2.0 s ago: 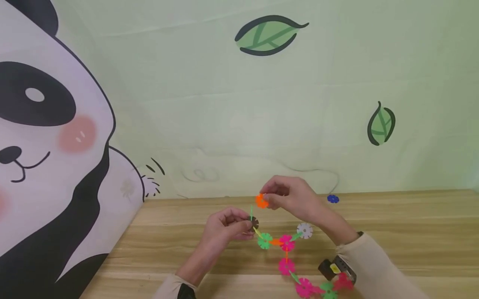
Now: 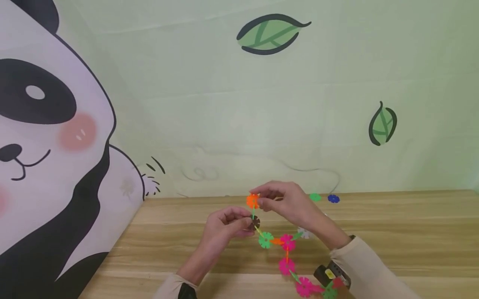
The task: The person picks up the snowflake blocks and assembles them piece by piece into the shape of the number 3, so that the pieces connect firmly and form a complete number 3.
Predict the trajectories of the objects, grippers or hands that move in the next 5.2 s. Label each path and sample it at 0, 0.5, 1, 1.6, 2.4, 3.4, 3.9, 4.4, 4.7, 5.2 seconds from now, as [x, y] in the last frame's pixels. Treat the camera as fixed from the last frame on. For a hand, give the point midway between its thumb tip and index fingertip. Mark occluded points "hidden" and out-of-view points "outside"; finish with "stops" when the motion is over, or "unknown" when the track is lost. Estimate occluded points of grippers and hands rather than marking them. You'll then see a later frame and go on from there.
multicolored snowflake block chain: [287, 243] [288, 247] [288, 247] [286, 246] [287, 248] [291, 249] [292, 251] [293, 253] [295, 255] [300, 246]
orange snowflake block: [253, 201] [250, 208] [248, 210] [246, 210] [247, 211] [252, 213] [253, 213] stops
blue snowflake block: [334, 199] [334, 199] [334, 199] [334, 199] [334, 201] [273, 191] [260, 202] [259, 206] [258, 208] [255, 208]
right hand: [252, 194] [250, 203] [283, 177] [318, 182] [323, 198] [273, 187] [261, 197] [258, 200] [257, 201] [253, 201]

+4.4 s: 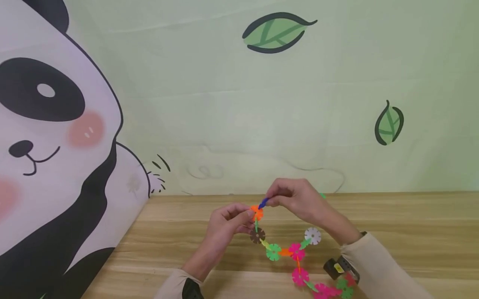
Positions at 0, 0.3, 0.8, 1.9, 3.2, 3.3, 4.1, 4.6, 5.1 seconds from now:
multicolored snowflake block chain: [297, 252] [299, 253] [304, 245] [294, 241] [296, 242] [297, 242] [301, 244] [302, 244] [302, 249]
orange snowflake block: [257, 213] [257, 214] [257, 215] [249, 215] [252, 217] [253, 217] [256, 219] [256, 220] [254, 227]
blue snowflake block: [263, 203] [262, 206] [260, 206] [252, 205] [256, 205] [256, 205] [260, 209] [260, 209] [256, 217]
white snowflake block: [326, 217] [326, 217] [326, 217] [326, 217] [298, 186] [289, 187] [265, 198] [263, 200] [259, 207]
right hand: [262, 199] [261, 200] [257, 200] [315, 185] [292, 182] [284, 183] [261, 191] [258, 193] [256, 198]

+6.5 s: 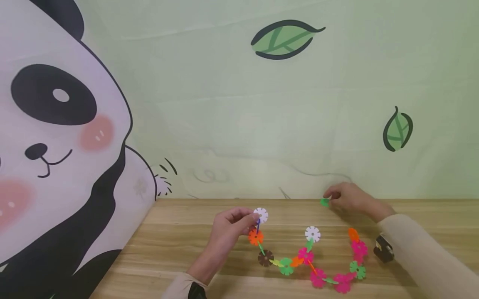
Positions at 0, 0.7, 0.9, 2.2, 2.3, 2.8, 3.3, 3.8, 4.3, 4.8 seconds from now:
multicolored snowflake block chain: [305, 256] [305, 256] [305, 257] [307, 258] [307, 258] [308, 258] [307, 258] [300, 253] [296, 251] [291, 246]
orange snowflake block: [256, 237] [256, 237] [256, 238] [257, 241] [257, 241] [257, 242] [256, 242] [251, 236] [248, 234] [244, 231]
blue snowflake block: [258, 225] [258, 225] [258, 226] [259, 228] [259, 228] [259, 230] [258, 229] [252, 224] [249, 222] [246, 220]
white snowflake block: [260, 216] [260, 215] [261, 216] [263, 218] [263, 218] [262, 219] [262, 219] [254, 214] [251, 212] [247, 210]
green snowflake block: [325, 203] [328, 207] [314, 197] [272, 213] [272, 213] [269, 214] [268, 215] [262, 208] [259, 207] [255, 203]
left hand: [254, 211] [254, 211] [254, 211] [256, 211] [256, 211] [256, 213] [256, 212] [249, 208] [247, 207] [243, 204]
right hand: [317, 197] [319, 204] [306, 197] [269, 209] [269, 209] [267, 211] [266, 210] [303, 198] [323, 204] [332, 220]

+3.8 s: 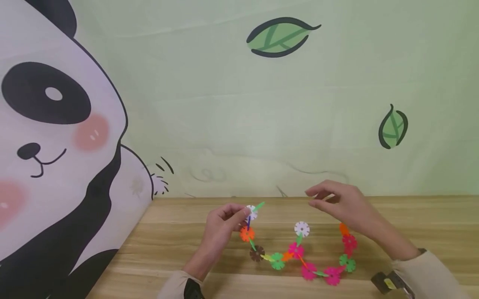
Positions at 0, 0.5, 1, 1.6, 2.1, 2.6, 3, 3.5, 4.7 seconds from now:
multicolored snowflake block chain: [296, 251] [293, 249] [288, 244] [288, 238] [290, 221] [290, 221] [287, 218] stops
orange snowflake block: [248, 234] [245, 232] [241, 229] [241, 228] [246, 219] stops
white snowflake block: [251, 213] [248, 211] [244, 209] [243, 208] [243, 210] [245, 217] [246, 226] [248, 232] [248, 231]
green snowflake block: [259, 207] [256, 205] [251, 202] [252, 202] [252, 207] [254, 217] [255, 229] [257, 237] hidden
left hand: [246, 207] [244, 205] [240, 202] [239, 204] [240, 207] [241, 213] [240, 219] [242, 224] [249, 228]
right hand: [299, 196] [320, 201] [329, 218] [331, 216] [331, 201] [331, 211] [331, 221] [332, 228] [304, 203]

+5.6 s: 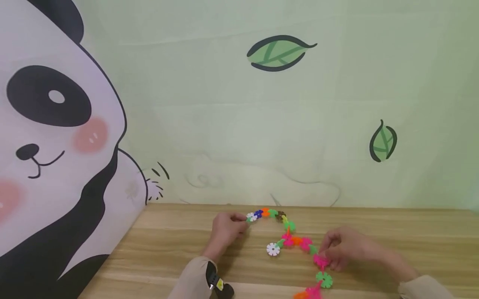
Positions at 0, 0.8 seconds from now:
orange snowflake block: [266, 213] [282, 209]
blue snowflake block: [258, 214] [275, 208]
white snowflake block: [251, 217] [268, 209]
green snowflake block: [249, 221] [262, 213]
left hand: [245, 217] [256, 209]
right hand: [315, 247] [306, 259]

